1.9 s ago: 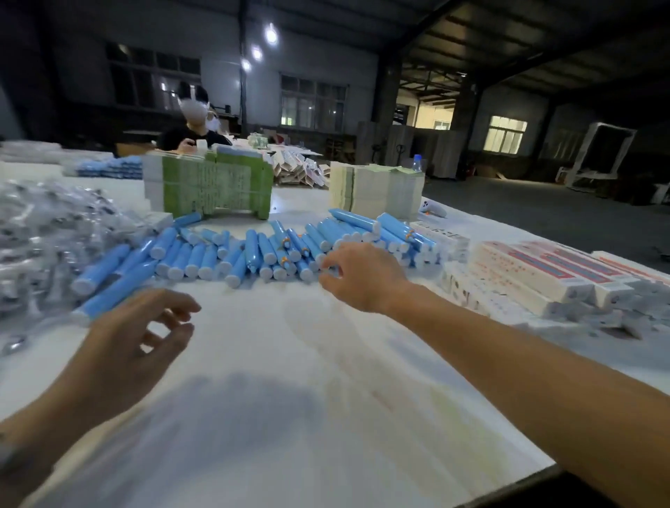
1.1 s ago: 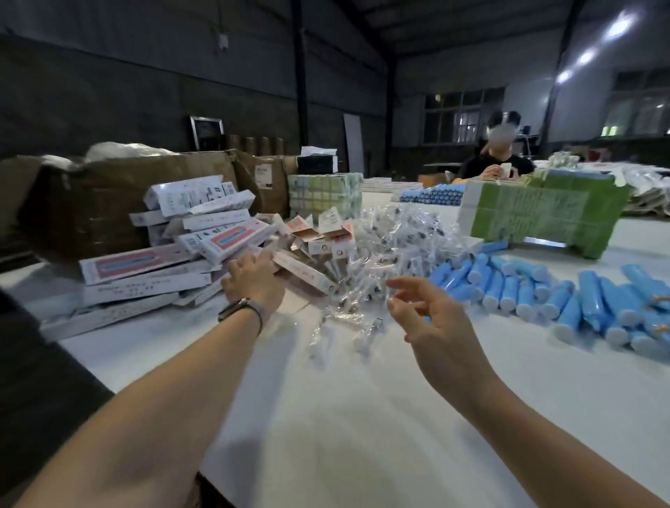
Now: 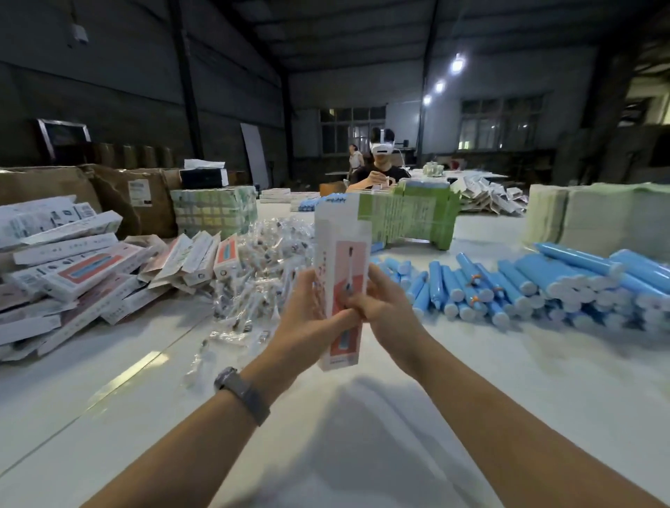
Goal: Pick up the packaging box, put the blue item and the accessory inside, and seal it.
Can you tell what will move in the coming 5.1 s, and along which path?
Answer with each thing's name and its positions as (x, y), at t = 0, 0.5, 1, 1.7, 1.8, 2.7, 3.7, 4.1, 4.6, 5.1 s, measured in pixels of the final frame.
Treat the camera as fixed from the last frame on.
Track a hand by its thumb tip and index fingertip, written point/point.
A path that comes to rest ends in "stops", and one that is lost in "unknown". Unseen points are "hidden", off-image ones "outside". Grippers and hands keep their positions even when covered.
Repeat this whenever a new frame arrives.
white and pink toothbrush box: (341, 285) (338, 306) (337, 306) (338, 307) (342, 306) (260, 262) (338, 312) (342, 312) (333, 314) (330, 317)
blue toothbrush handle: (422, 300) (428, 319) (434, 340) (405, 197) (389, 192) hidden hidden hidden hidden hidden
brush head in clear wrapper: hidden hidden hidden hidden hidden hidden (361, 215) (339, 250) hidden hidden
left hand: (361, 314)/(339, 277) (345, 335)/(336, 301) (350, 319)/(342, 293) (338, 298)/(343, 300) (342, 303)/(346, 301) (272, 263)/(261, 266) (341, 303)/(342, 293) (348, 307)/(345, 295) (332, 309)/(307, 273) (326, 295)/(311, 251)
right hand: (347, 292)/(335, 266) (400, 298)/(398, 289) (414, 318)/(417, 301) (396, 193)/(394, 179) (378, 193)/(387, 173) (320, 291)/(307, 279) (365, 205)/(376, 173) (345, 249)/(338, 236) (337, 276)/(328, 243) (346, 273)/(347, 242)

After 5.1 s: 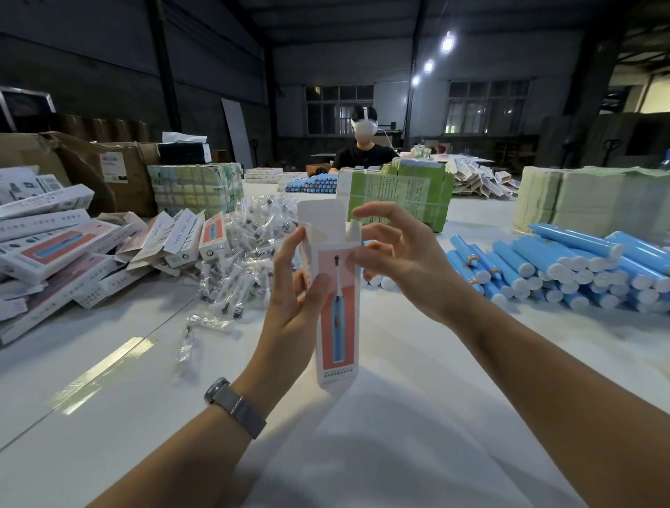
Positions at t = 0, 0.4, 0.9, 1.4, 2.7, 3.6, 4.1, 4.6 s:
white and pink toothbrush box: (334, 299) (333, 302) (332, 314) (335, 315) (340, 316) (373, 313) outside hidden
left hand: (328, 275)/(312, 226) (321, 273)/(323, 238) (318, 277)/(306, 239) (324, 274)/(319, 239) (328, 280)/(331, 242) (345, 312)/(328, 236) unknown
right hand: (350, 251)/(351, 217) (342, 254)/(340, 240) (340, 257)/(334, 239) (335, 247)/(335, 247) (347, 247)/(346, 248) (338, 276)/(344, 231) outside (593, 308)/(589, 303)

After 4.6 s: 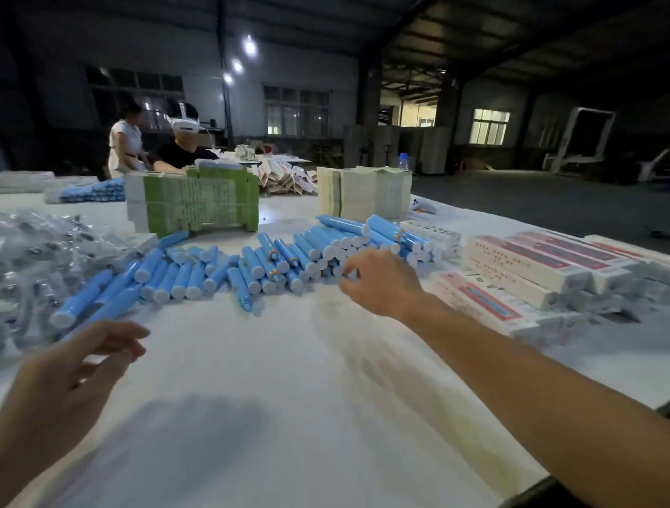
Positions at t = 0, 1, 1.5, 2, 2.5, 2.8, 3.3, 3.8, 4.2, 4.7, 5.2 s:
white and pink toothbrush box: hidden hidden hidden outside (72, 329) (54, 324) (36, 332) (32, 324) (54, 318) outside outside
blue toothbrush handle: (240, 288) (240, 288) (240, 288) (240, 288) (236, 267) (234, 253) (76, 190) (37, 192) (61, 203) hidden hidden
left hand: (113, 361)/(144, 340) outside outside outside (94, 298)/(65, 285) (101, 313)/(56, 292) (84, 306)/(21, 297) (85, 311)/(26, 299) (97, 318)/(50, 296) (23, 301)/outside outside
right hand: (343, 275)/(343, 272) outside outside outside (204, 292)/(209, 278) (230, 261)/(229, 244) (87, 128)/(120, 107) (10, 136)/(23, 71) (20, 153)/(30, 111) (41, 228)/(9, 210) outside

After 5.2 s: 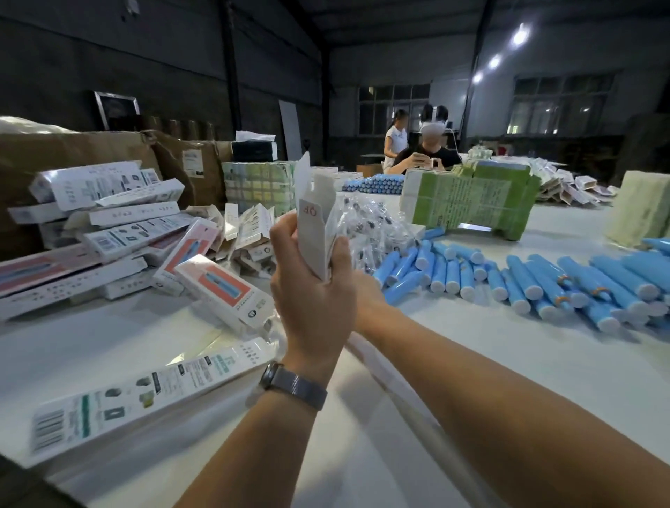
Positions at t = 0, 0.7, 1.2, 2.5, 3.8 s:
white and pink toothbrush box: (316, 225) (406, 267) (437, 318) (461, 332) (471, 339)
left hand: (348, 233)/(308, 215) (429, 284)/(402, 265) (456, 289)/(442, 273) (447, 282)/(465, 263) (460, 290)/(466, 243)
right hand: (316, 277)/(318, 276) (458, 190)/(500, 136) (460, 241)/(445, 231) (468, 277)/(471, 266) (469, 256)/(463, 257)

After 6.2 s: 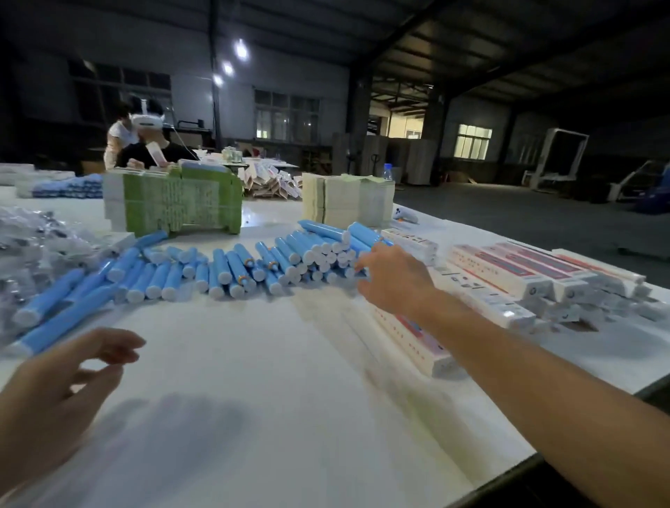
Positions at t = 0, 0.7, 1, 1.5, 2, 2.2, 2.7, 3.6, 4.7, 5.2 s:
blue toothbrush handle: (65, 320) (65, 320) (65, 320) (65, 320) (65, 320) hidden hidden (157, 177) (47, 220) hidden
left hand: (121, 364)/(142, 340) outside outside (18, 252)/outside (11, 259)/outside (3, 257)/outside (27, 270)/outside (121, 335)/(46, 276) (60, 276)/outside outside
right hand: (362, 276)/(355, 268) (3, 297)/outside outside (41, 259)/(2, 266) (51, 266)/(19, 283) (45, 321)/(23, 328) (65, 317)/(66, 321) (130, 194)/(131, 175) (19, 225)/(36, 194) (48, 256)/(26, 238)

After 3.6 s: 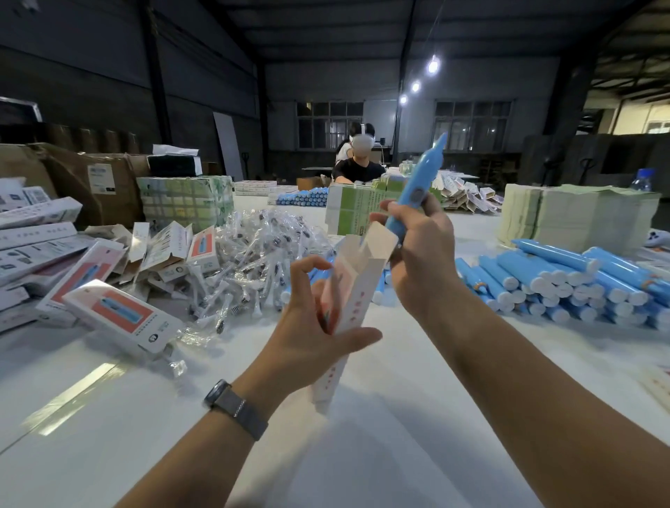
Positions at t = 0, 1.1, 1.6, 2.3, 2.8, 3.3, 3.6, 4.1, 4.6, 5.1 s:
white and pink toothbrush box: (348, 309) (321, 312) (258, 258) (212, 244) (241, 281) (305, 288) (321, 303) (301, 300) (308, 309) (304, 313)
blue toothbrush handle: (416, 191) (341, 227) hidden hidden hidden hidden hidden hidden hidden hidden
brush head in clear wrapper: hidden hidden hidden hidden (292, 237) (353, 206) (317, 229) hidden hidden hidden
left hand: (380, 336)/(333, 272) (346, 275)/(306, 273) (291, 256)/(249, 258) (261, 242)/(209, 239) (271, 251)/(225, 254) (333, 283)/(284, 268) (332, 273)/(292, 272) (331, 276)/(285, 264) (304, 268)/(300, 250) (299, 267)/(302, 256)
right hand: (388, 206)/(394, 189) (324, 229)/(335, 205) (325, 254)/(317, 239) (253, 328)/(251, 311) (300, 237)/(297, 245) (364, 169)/(383, 162) (305, 210)/(319, 198) (308, 249)/(317, 257) (315, 257)/(330, 196) (317, 253)/(320, 227)

